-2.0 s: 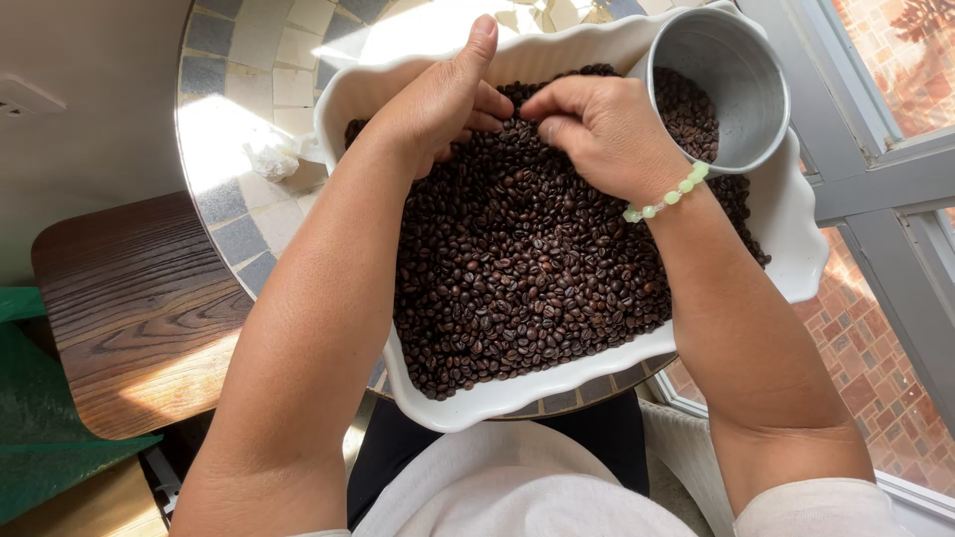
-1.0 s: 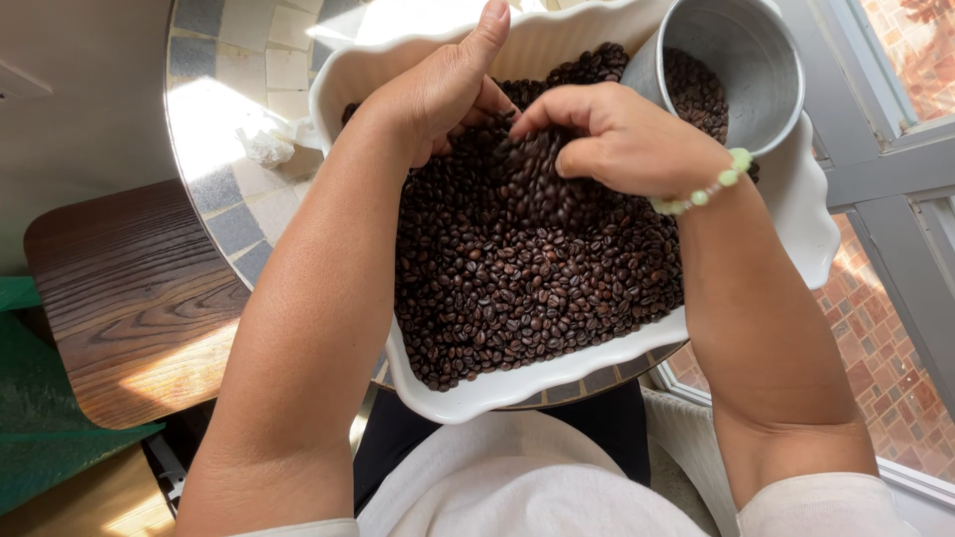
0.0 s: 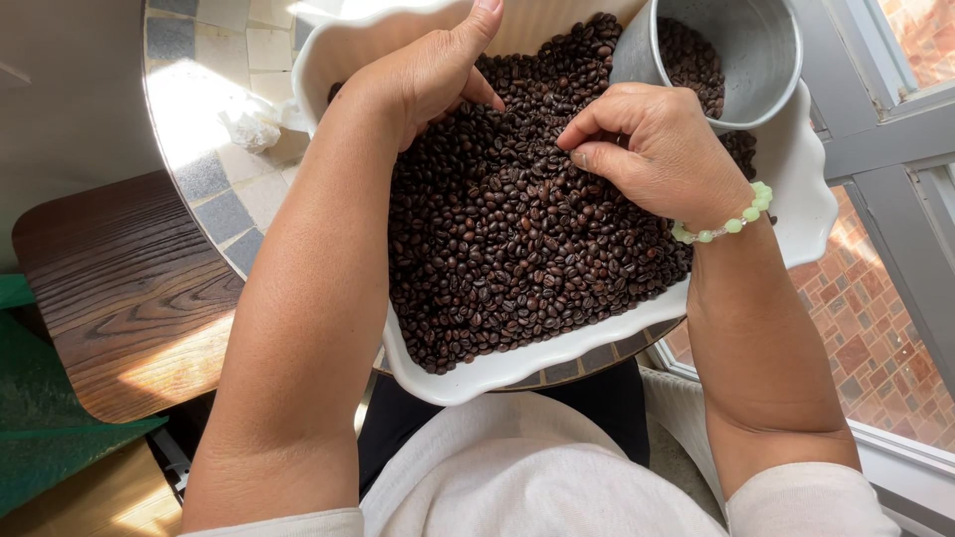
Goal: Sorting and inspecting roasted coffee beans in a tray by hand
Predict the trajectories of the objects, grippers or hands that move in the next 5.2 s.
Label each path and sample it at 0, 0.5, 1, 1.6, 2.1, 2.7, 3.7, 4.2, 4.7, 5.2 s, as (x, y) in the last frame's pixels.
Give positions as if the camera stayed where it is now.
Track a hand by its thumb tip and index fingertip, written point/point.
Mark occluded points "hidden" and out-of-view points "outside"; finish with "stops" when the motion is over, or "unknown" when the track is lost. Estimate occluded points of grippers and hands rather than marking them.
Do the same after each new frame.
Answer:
left hand: outside/(510, 114) outside/(512, 116) (503, 4)/(511, 115) outside/(505, 110) outside/(489, 91) outside/(498, 101) stops
right hand: (576, 151)/(562, 144) (590, 166)/(556, 151) (585, 183)/(540, 147) (566, 158)/(528, 117) (519, 79)/(503, 73) (483, 207)/(489, 130) (544, 173)/(523, 130) (606, 132)/(559, 88) (567, 155)/(531, 124) (579, 146)/(559, 118)

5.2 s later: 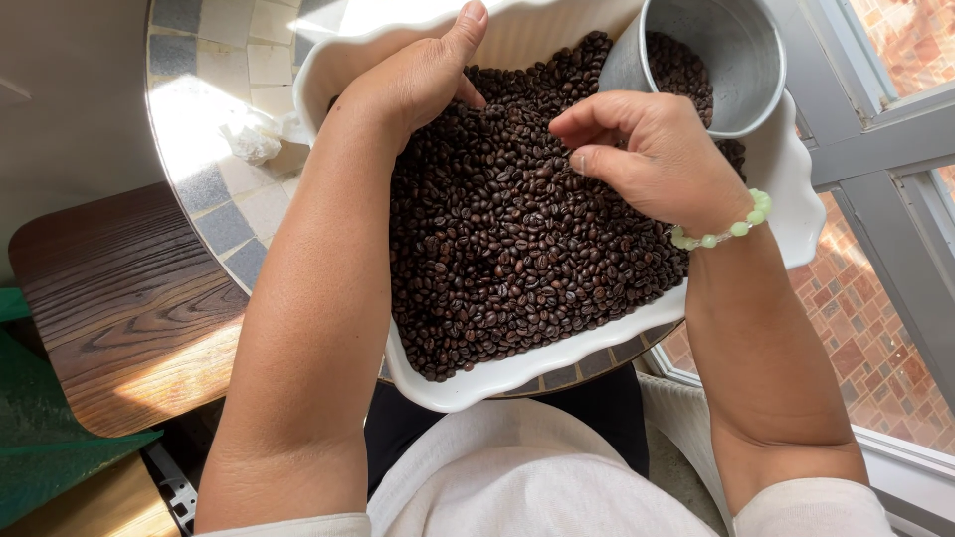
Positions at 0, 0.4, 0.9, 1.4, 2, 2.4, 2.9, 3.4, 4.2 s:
right hand: (572, 158)/(552, 131) (536, 174)/(522, 158) (530, 179)/(514, 162) (507, 224)/(495, 200) (493, 240)/(460, 206) (527, 267)/(505, 259) (558, 247)/(525, 233) (561, 225)/(545, 226) (513, 85)/(509, 88)

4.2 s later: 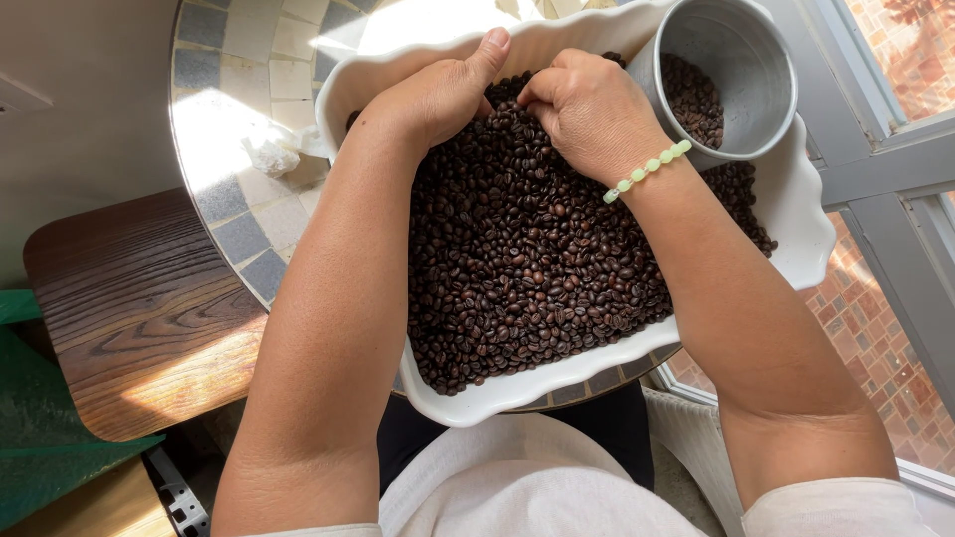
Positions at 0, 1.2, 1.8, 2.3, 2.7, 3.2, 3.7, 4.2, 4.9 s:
left hand: (506, 29)/(491, 126) (499, 18)/(517, 124) (501, 16)/(518, 116) (502, 15)/(527, 104) (502, 18)/(526, 119) (503, 20)/(531, 119) (512, 20)/(529, 105) (518, 136)/(524, 185) (404, 201)/(407, 162)
right hand: (528, 102)/(525, 104) (566, 110)/(545, 106) (550, 126)/(520, 113) (543, 136)/(527, 123) (533, 139)/(523, 126) (523, 135)/(521, 129) (545, 108)/(551, 123) (574, 105)/(561, 104) (693, 107)/(689, 84)

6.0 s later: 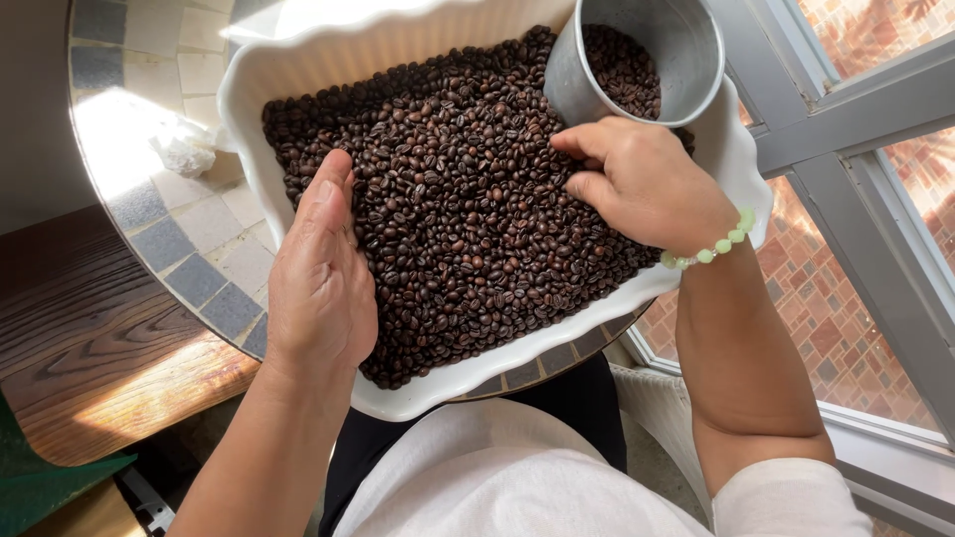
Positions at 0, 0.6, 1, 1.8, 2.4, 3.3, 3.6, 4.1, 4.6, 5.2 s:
pile of roasted coffee beans: (470, 206) (472, 203) (477, 203) (473, 203) (472, 205) (455, 208) (448, 212) (447, 210) (453, 205) (456, 202)
left hand: (326, 200)/(335, 160) (347, 191)/(356, 165) (379, 169)/(413, 144) (349, 174)/(349, 163) (338, 265)/(360, 219) (343, 249)/(366, 208) (345, 252)/(366, 212) stops
right hand: (573, 180)/(554, 141) (568, 211)/(537, 138) (552, 213)/(509, 161) (561, 270)/(543, 202) (559, 274)/(532, 199) (476, 231)/(461, 219) (428, 219)/(400, 196) (447, 191)/(427, 178) (460, 152)/(446, 158) (442, 142)/(435, 143)

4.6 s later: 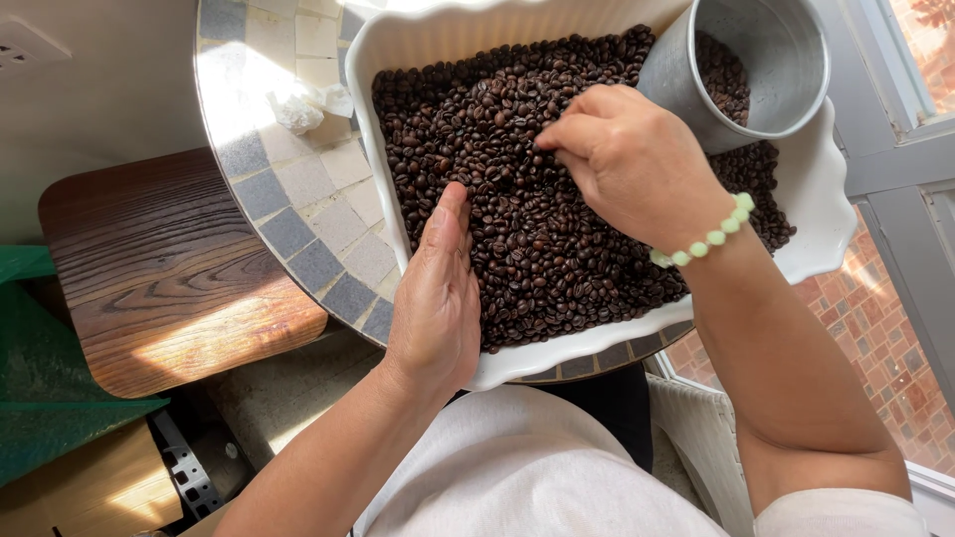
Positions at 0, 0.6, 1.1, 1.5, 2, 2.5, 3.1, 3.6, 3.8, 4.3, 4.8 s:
left hand: (437, 225)/(456, 188) (439, 225)/(457, 190) (441, 222)/(458, 191) (444, 224)/(458, 190) (444, 226)/(456, 191) (445, 227)/(458, 191) (445, 228)/(461, 189) (445, 228)/(464, 189) (445, 225)/(461, 187) (437, 221)/(452, 191) (461, 230)/(463, 185)
right hand: (557, 139)/(542, 143) (536, 128)/(530, 128) (571, 120)/(559, 128) (530, 127)/(509, 92) (571, 112)/(559, 103) (581, 99)/(569, 95) (572, 131)/(553, 125) (565, 140)/(561, 133) (541, 149)/(532, 111) (567, 158)/(538, 154) (608, 154)/(595, 127)

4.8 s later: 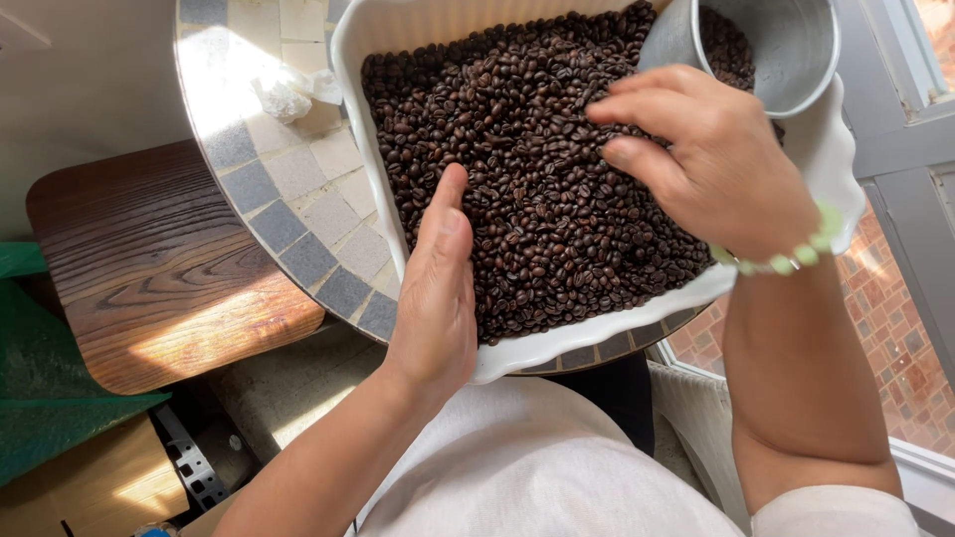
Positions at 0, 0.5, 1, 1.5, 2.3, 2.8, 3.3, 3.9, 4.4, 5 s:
left hand: (454, 222)/(457, 174) (612, 399)/(554, 354) (611, 371)/(544, 353) (612, 352)/(549, 330) (605, 344)/(542, 327) (607, 344)/(544, 327) (608, 343)/(544, 328) (608, 344)/(546, 325) (603, 340)/(553, 311) (599, 333)/(551, 301)
right hand: (607, 139)/(592, 111) (646, 298)/(624, 284) (599, 305)/(631, 318) (590, 299)/(610, 308) (606, 139)/(596, 127) (602, 136)/(596, 131) (791, 40)/(782, 39) (631, 185)/(614, 128) (611, 198)/(580, 136) (648, 200)/(631, 184)

